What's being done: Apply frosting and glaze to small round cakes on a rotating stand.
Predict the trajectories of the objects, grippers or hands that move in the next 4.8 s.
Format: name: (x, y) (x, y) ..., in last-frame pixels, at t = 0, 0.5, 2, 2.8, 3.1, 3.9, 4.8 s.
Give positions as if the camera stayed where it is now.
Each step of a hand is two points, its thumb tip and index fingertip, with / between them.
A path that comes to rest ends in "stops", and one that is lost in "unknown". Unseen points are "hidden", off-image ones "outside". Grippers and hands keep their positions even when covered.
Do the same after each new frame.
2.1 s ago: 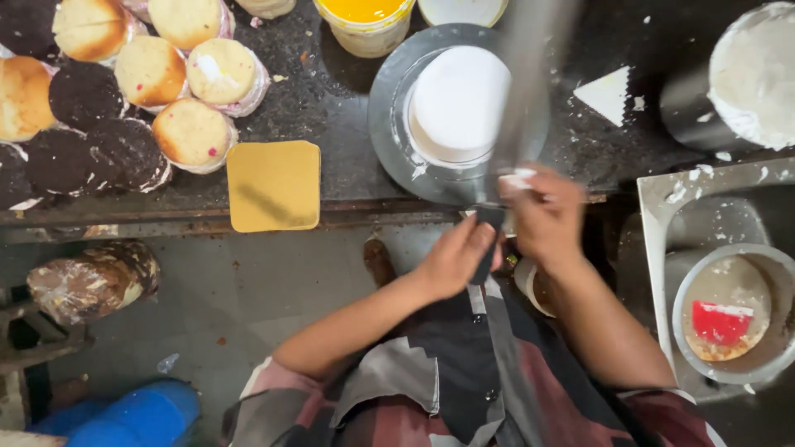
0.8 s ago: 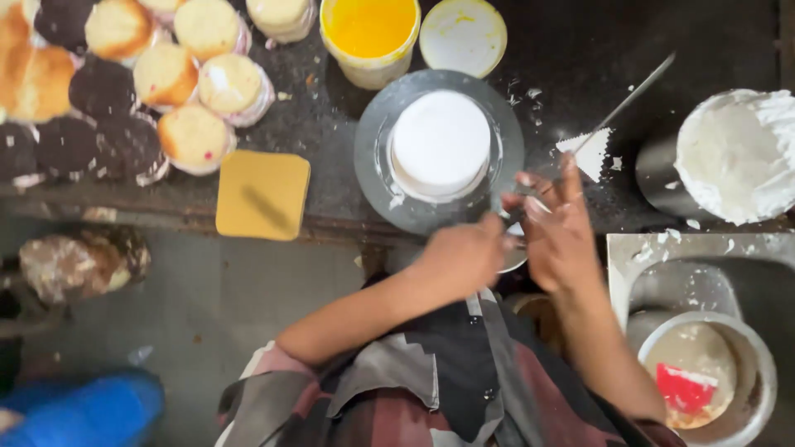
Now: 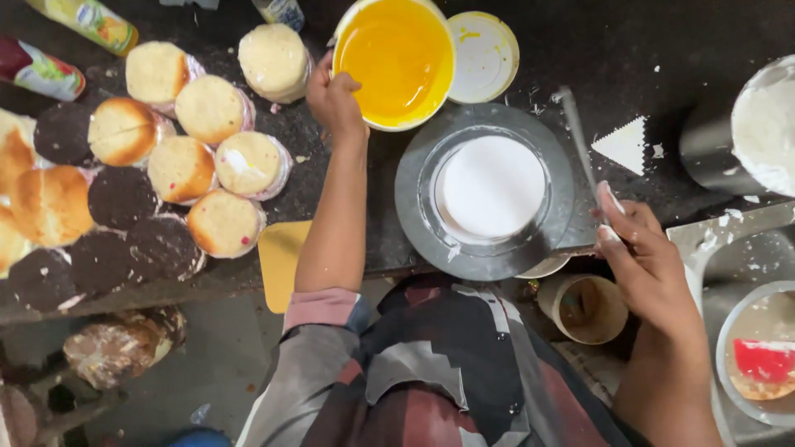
long metal palette knife with black handle: (599, 205) (593, 212) (595, 244) (597, 267) (596, 258) (591, 252) (584, 248)
plastic tub of yellow glaze: (394, 62) (471, 82) (499, 97) (363, 67) (360, 85) hidden hidden
left hand: (351, 82)/(341, 55) (404, 100)/(393, 110) (426, 90)/(416, 90) (341, 67)/(340, 62) (397, 131)/(403, 141) (438, 280)/(440, 262) (419, 237)/(404, 228)
right hand: (603, 236)/(597, 196) (605, 244)/(594, 206) (600, 273)/(590, 240) (593, 287)/(593, 256) (596, 278)/(596, 252) (600, 269)/(596, 248) (598, 272)/(587, 243)

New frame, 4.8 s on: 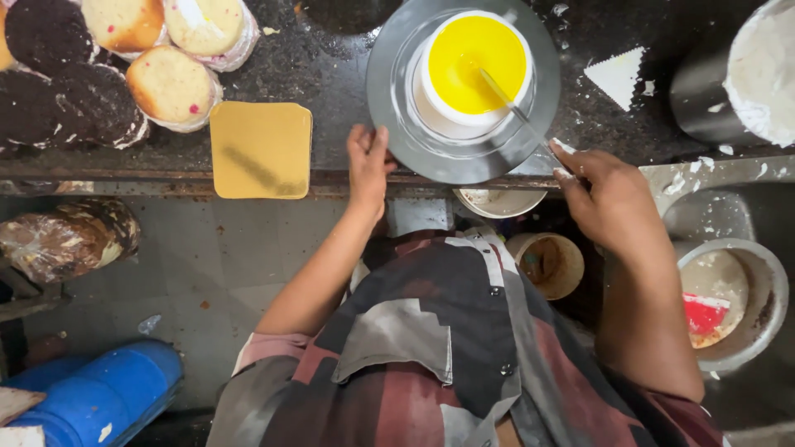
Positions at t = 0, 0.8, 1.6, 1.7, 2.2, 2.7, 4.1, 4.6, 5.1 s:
long metal palette knife with black handle: (553, 151) (553, 151) (566, 152) (566, 156) (563, 153) (561, 154) (562, 156) stops
left hand: (387, 139)/(373, 133) (408, 145)/(409, 145) (424, 176)/(422, 173) (395, 144)/(391, 140) (386, 136)/(384, 134) (385, 141)/(385, 141) (425, 180)/(420, 175) (402, 157)/(396, 151) (390, 151)/(382, 150)

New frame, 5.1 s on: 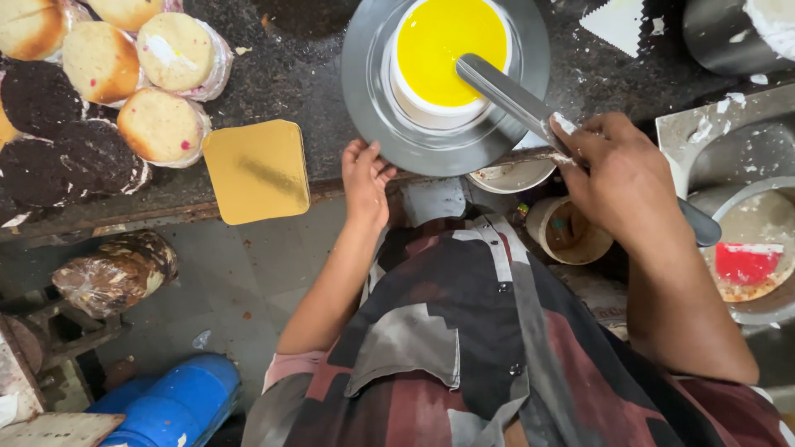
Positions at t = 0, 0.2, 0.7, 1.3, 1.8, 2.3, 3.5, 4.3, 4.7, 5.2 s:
long metal palette knife with black handle: (564, 134) (566, 134) (569, 137) (574, 139) (578, 140) (581, 142) (588, 150) stops
left hand: (383, 150)/(375, 150) (426, 189)/(427, 182) (403, 164)/(401, 162) (408, 169)/(408, 170) (419, 176)/(422, 173) (387, 152)/(386, 149) (376, 149)/(377, 152) (393, 159)/(390, 166) (403, 166)/(399, 171) (408, 164)/(405, 166)
right hand: (564, 162)/(559, 128) (567, 161)/(563, 130) (571, 166)/(567, 133) (571, 165)/(570, 130) (575, 166)/(571, 128) (579, 169)/(574, 130) (583, 175)/(583, 141) (583, 181)/(581, 145) stops

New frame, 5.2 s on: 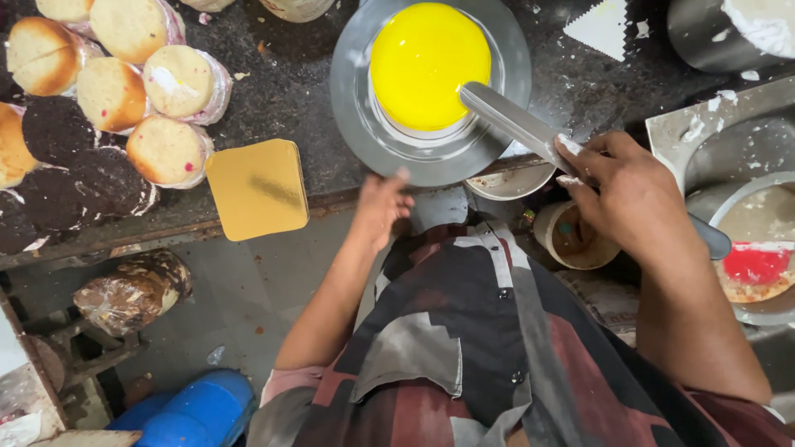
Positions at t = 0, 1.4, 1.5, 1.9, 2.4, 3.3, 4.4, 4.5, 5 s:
long metal palette knife with black handle: (574, 158) (581, 165) (583, 166) (582, 169) (579, 176) outside (540, 65) stops
left hand: (401, 174)/(399, 176) (407, 184)/(416, 186) (383, 167)/(386, 169) (374, 167)/(383, 170) (418, 197)/(425, 195) (381, 173)/(385, 167) (327, 131)/(335, 128) (352, 155)/(357, 153) (353, 152)/(351, 145)
right hand: (569, 184)/(564, 147) (574, 190)/(566, 153) (573, 191)/(567, 154) (579, 195)/(569, 157) (581, 204)/(566, 168) outside (574, 57)/(605, 18) (585, 45)/(637, 5) (596, 52)/(608, 48)

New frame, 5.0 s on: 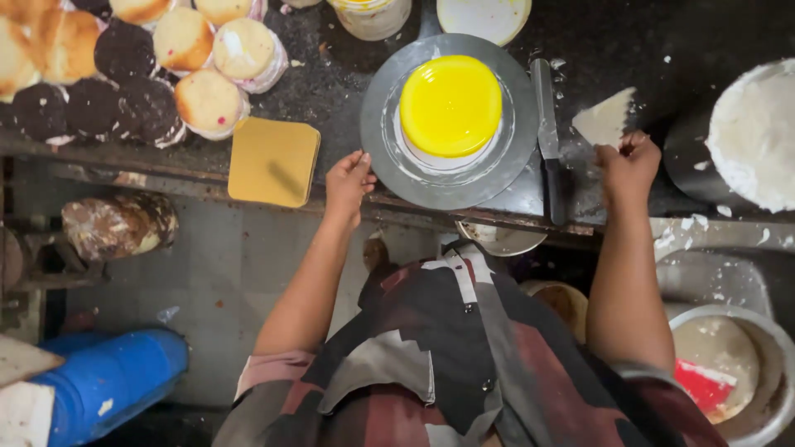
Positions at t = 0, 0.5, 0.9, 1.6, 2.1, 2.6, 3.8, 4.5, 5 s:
white triangular serrated scraper: (606, 120) (590, 172) (450, 266) (519, 144) (513, 147) (509, 152) (501, 156) (500, 159) (495, 158)
left hand: (367, 159)/(368, 153) (362, 140)/(355, 126) (371, 178)/(351, 100) (396, 212)/(399, 211) (367, 192)/(367, 178) (379, 183)/(381, 174) (374, 189)/(376, 173) (373, 177)/(376, 169) (414, 223)/(418, 217)
right hand: (601, 147)/(612, 146) (582, 200)/(591, 190) (459, 278)/(453, 259) (531, 172)/(534, 159) (521, 176)/(526, 163) (509, 184)/(515, 170) (499, 188)/(506, 173) (491, 194)/(501, 175) (484, 198)/(496, 178)

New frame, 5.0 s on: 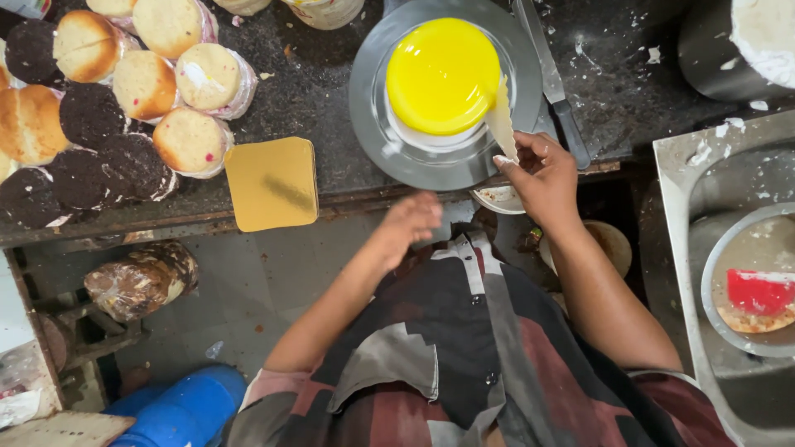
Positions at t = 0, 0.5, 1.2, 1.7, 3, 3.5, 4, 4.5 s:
long metal palette knife with black handle: (550, 79) (550, 79) (550, 79) (550, 79) (550, 79) (582, 86) (490, 144) (446, 175)
small round frosted cake: (443, 79) (446, 82) (443, 81) (447, 82) (449, 76) (449, 76) (449, 76) (393, 133)
white triangular serrated scraper: (501, 118) (505, 122) (503, 116) (506, 112) (603, 55) stops
square gold cake board: (271, 184) (271, 184) (271, 184) (271, 184) (270, 181) (265, 174) (346, 182) (357, 179)
left hand: (431, 206)/(432, 198) (411, 181)/(411, 180) (412, 186)/(411, 187) (414, 188)/(418, 189) (266, 187)/(224, 190) (253, 189)/(236, 188) (343, 201)/(331, 173) (337, 185)/(344, 168)
right hand: (499, 163)/(506, 138) (499, 162)/(507, 137) (497, 158)/(507, 133) (499, 156)/(508, 130) (560, 139)/(579, 112) (575, 156)/(568, 142) (513, 185)/(517, 205) (483, 203)/(497, 214)

